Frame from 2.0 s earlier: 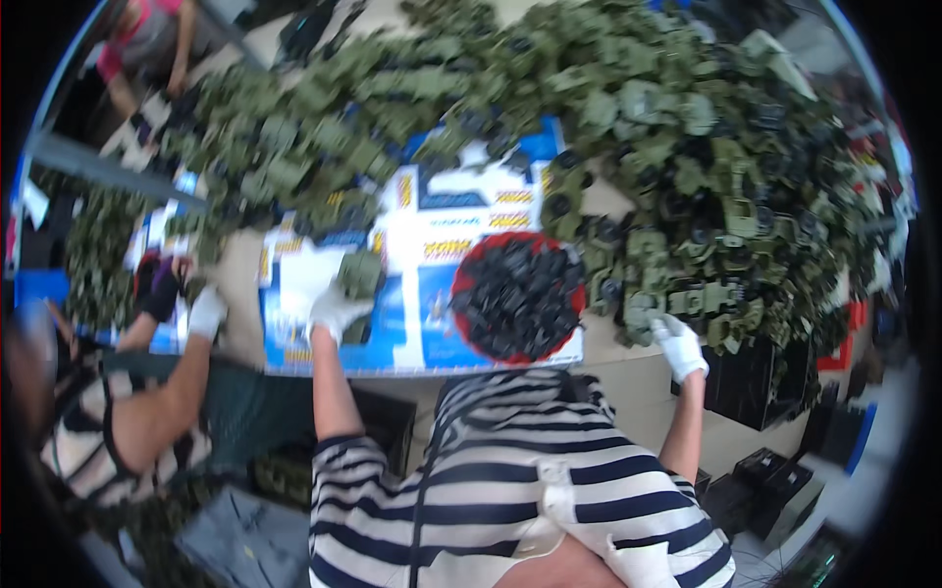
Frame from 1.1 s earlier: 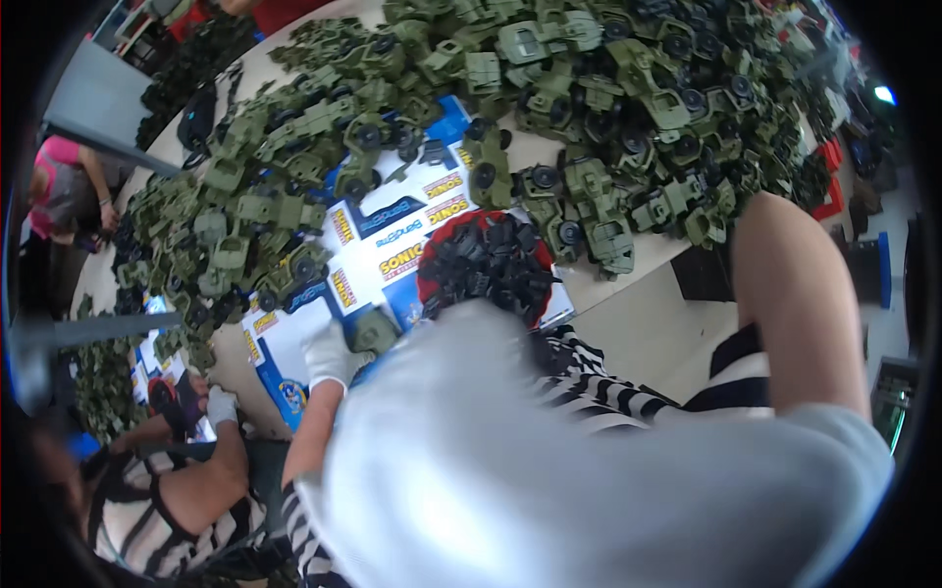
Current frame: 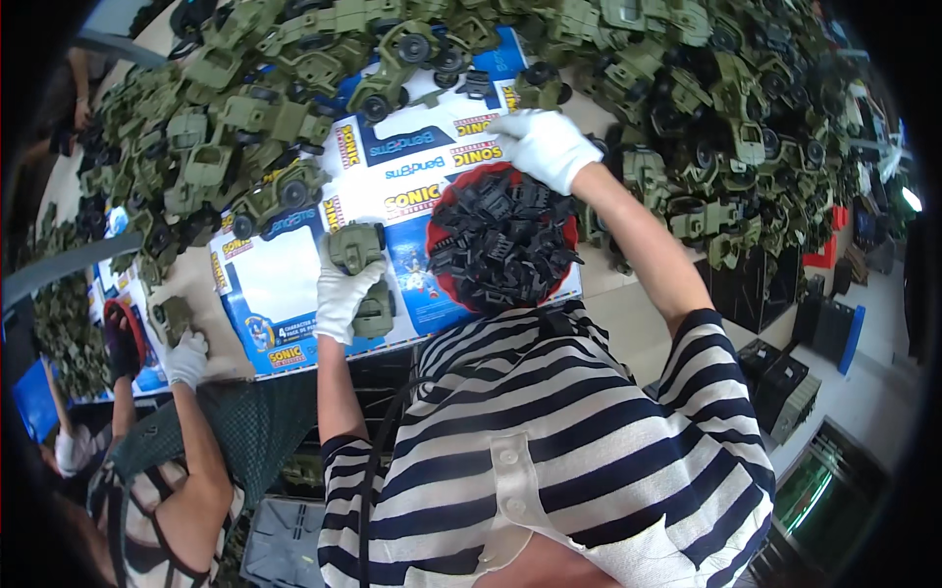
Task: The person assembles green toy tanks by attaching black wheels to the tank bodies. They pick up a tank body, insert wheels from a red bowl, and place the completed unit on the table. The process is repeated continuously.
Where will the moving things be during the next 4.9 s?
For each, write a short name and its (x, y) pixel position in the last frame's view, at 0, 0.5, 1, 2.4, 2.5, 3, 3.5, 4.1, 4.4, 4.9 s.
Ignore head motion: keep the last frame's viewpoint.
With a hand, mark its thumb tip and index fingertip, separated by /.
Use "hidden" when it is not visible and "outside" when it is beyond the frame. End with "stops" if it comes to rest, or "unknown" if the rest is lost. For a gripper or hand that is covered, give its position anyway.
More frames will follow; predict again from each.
green toy jeep: (361, 276) (374, 271) (401, 286) (315, 331) (338, 330) (430, 300) (432, 307) (447, 291) (473, 307) (480, 320)
black plastic grille piece: (474, 84) (472, 97) (415, 201) (174, 206) (254, 180) (413, 194) (413, 209) (426, 206) (432, 240) (437, 260)
left hand: (378, 264)/(340, 232) (394, 261)/(351, 234) (434, 302)/(383, 211) (299, 317)/(275, 275) (324, 314)/(314, 255) (445, 278)/(429, 225) (447, 285)/(430, 233) (480, 271)/(436, 217) (451, 298)/(417, 218) (456, 280)/(429, 241)
right hand: (504, 141)/(493, 127) (475, 105)/(485, 86) (421, 171)/(409, 171) (177, 199)/(173, 193) (269, 164)/(260, 161) (454, 188)/(425, 173) (455, 201)/(425, 191) (445, 180)/(430, 196) (458, 201)/(435, 218) (458, 260)/(445, 236)

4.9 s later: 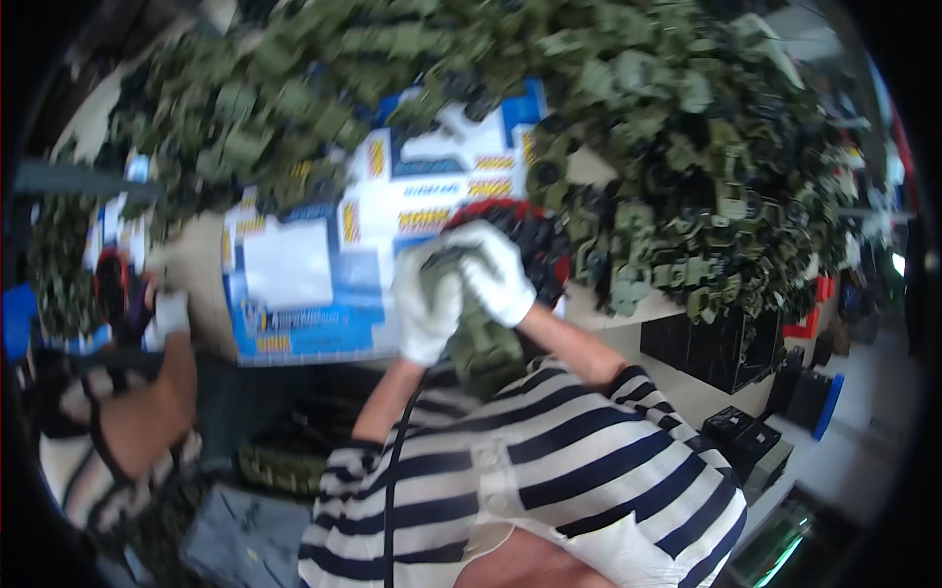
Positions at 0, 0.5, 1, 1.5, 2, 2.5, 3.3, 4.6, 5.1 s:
green toy jeep: (474, 320) (545, 221) (861, 155) hidden hidden hidden hidden hidden hidden
green toy jeep: (434, 100) (434, 100) (475, 158) (460, 156) (479, 193) (457, 269) (402, 308) (460, 313) (486, 296)
left hand: (459, 278)/(437, 246) (450, 197)/(387, 158) (456, 179)/(423, 146) (431, 193)/(398, 171) (446, 209)/(438, 178) (462, 261)/(464, 233) (416, 300)/(404, 262) (487, 302)/(485, 253) (512, 292)/(486, 226)
right hand: (460, 266)/(452, 244) (557, 249)/(538, 219) (871, 187)/(856, 186) (642, 201)/(647, 187) (520, 147)/(523, 123) (495, 110)/(501, 100) (502, 228)/(496, 214) (518, 226)/(489, 207) (518, 209)/(484, 213)

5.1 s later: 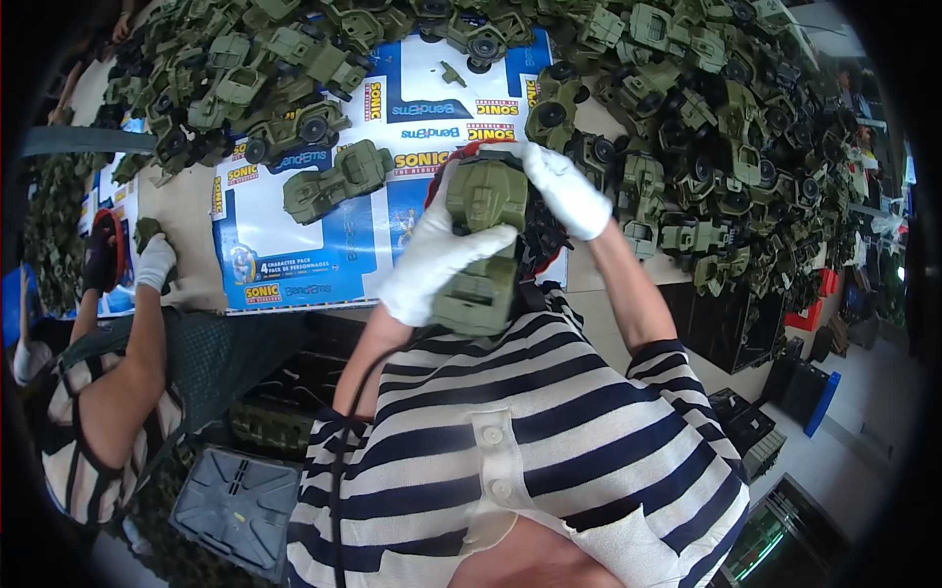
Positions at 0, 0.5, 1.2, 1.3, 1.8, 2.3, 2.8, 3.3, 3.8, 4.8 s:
green toy jeep: (481, 243) (493, 266) (863, 160) (874, 159) hidden hidden hidden hidden hidden hidden
green toy jeep: (291, 132) (291, 132) (291, 132) (291, 132) (293, 139) (387, 210) (398, 190) (354, 228) (379, 255) (394, 264)
black plastic grille piece: (497, 157) (489, 188) hidden hidden hidden hidden hidden hidden hidden hidden
left hand: (510, 239)/(486, 169) (496, 239)/(470, 176) (443, 125)/(435, 111) (442, 125)/(436, 112) (366, 194)/(310, 145) (408, 218)/(378, 189) (384, 209)/(354, 132) (307, 214)/(329, 192) (307, 245)/(367, 205) (407, 246)/(401, 205)
right hand: (520, 150)/(485, 155) (491, 216)/(494, 173) (874, 189)/(854, 162) (881, 195)/(860, 177) (674, 145)/(668, 132) (533, 124)/(538, 115) (419, 202)/(417, 160) (443, 86)/(452, 70) outside (507, 163)/(509, 154)

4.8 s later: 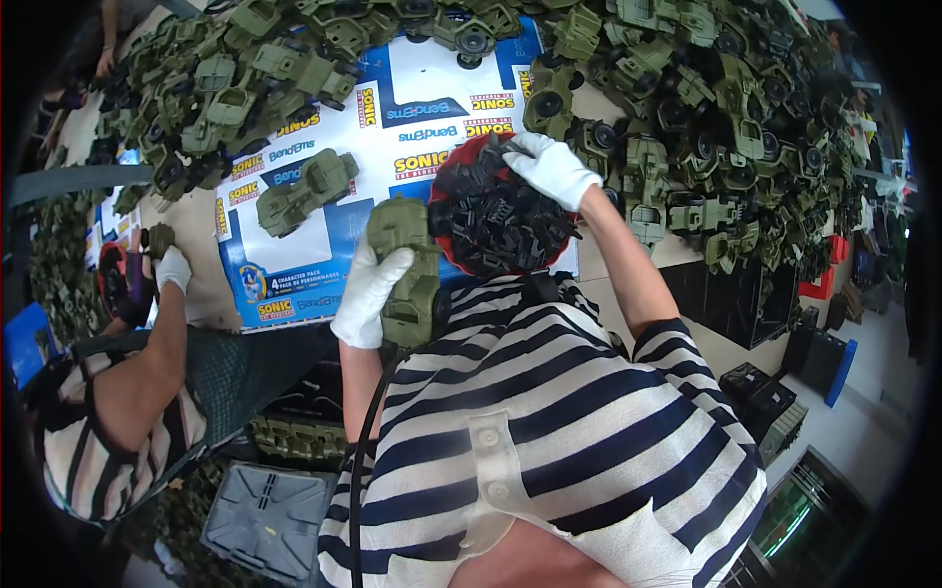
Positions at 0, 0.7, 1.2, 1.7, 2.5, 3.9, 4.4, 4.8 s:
green toy jeep: (403, 269) (458, 255) (460, 260) (504, 244) (545, 225) hidden hidden hidden
green toy jeep: (306, 191) (306, 191) (306, 191) (306, 191) (306, 191) (381, 201) (356, 174) (409, 230)
black plastic grille piece: (500, 150) (480, 172) (491, 162) (486, 165) hidden hidden hidden hidden
black plastic grille piece: hidden hidden hidden hidden hidden hidden (453, 176) (520, 168)
left hand: (414, 251)/(404, 209) (479, 250)/(459, 181) (485, 226)/(483, 192) (497, 246)/(461, 152) (471, 184)/(434, 129) (373, 219)/(359, 169) (356, 162)/(311, 172) (429, 239)/(418, 176)
right hand: (508, 157)/(509, 148) (502, 180)/(477, 159) (517, 174)/(486, 154) (511, 143)/(472, 153) (503, 235)/(477, 202) (556, 156)/(554, 147) (449, 187)/(462, 178) (525, 145)/(500, 140)

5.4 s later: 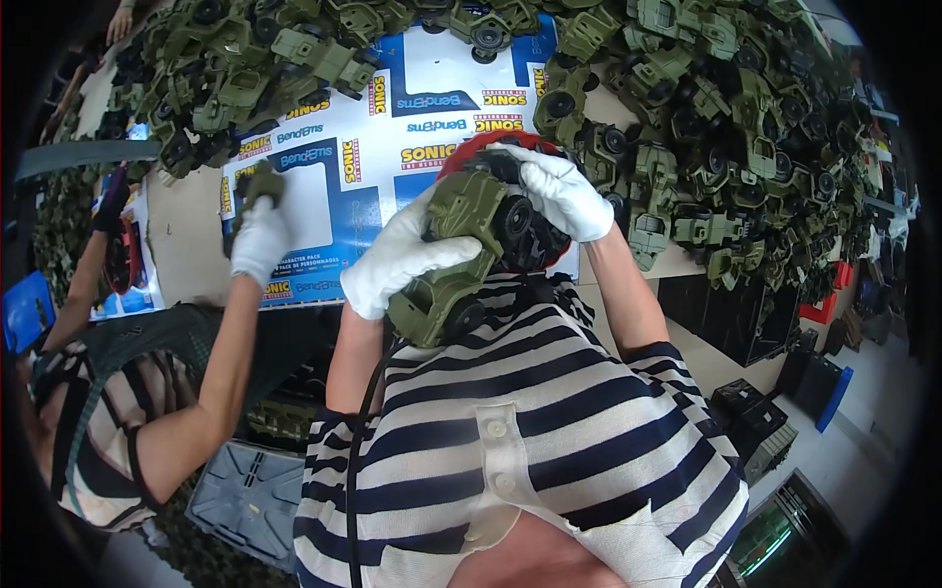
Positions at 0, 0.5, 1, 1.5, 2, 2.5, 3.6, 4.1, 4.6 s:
green toy jeep: (458, 256) (460, 255) (479, 248) (498, 230) hidden hidden hidden hidden hidden
green toy jeep: (258, 203) (258, 203) (258, 203) (258, 203) (321, 183) (375, 191) (412, 119) stops
black plastic grille piece: (497, 163) (497, 167) (477, 168) hidden hidden hidden hidden hidden hidden
left hand: (479, 250)/(472, 181) (486, 244)/(475, 178) (468, 233)/(463, 154) (471, 164)/(457, 128) (337, 179)/(285, 152) (388, 194)/(340, 160) (442, 36)/outside (471, 13)/outside (484, 29)/outside
right hand: (523, 169)/(490, 151) (522, 175)/(493, 156) (485, 203)/(481, 153) (490, 231)/(480, 189) (893, 196)/(872, 177) (546, 136)/(546, 129) outside outside outside

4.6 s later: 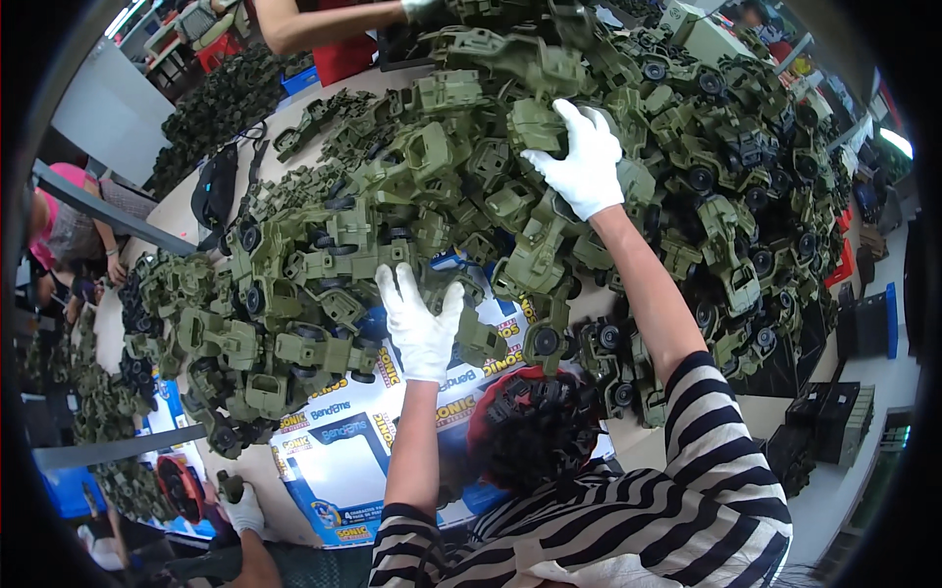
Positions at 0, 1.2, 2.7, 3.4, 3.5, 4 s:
green toy jeep: (450, 470) (450, 470) (402, 497) (406, 513) (420, 518) (494, 520)
black plastic grille piece: hidden hidden hidden hidden (515, 389) (521, 413)
left hand: (454, 287)/(401, 266) (463, 301)/(390, 295) (419, 499)/(416, 460) (410, 481)/(389, 456) (419, 486)/(402, 460) (508, 498)/(498, 455)
right hand: (533, 154)/(559, 103) (557, 175)/(591, 144) (489, 453)/(479, 428) (516, 409)/(504, 396) (528, 397)/(520, 385) (534, 407)/(519, 397)

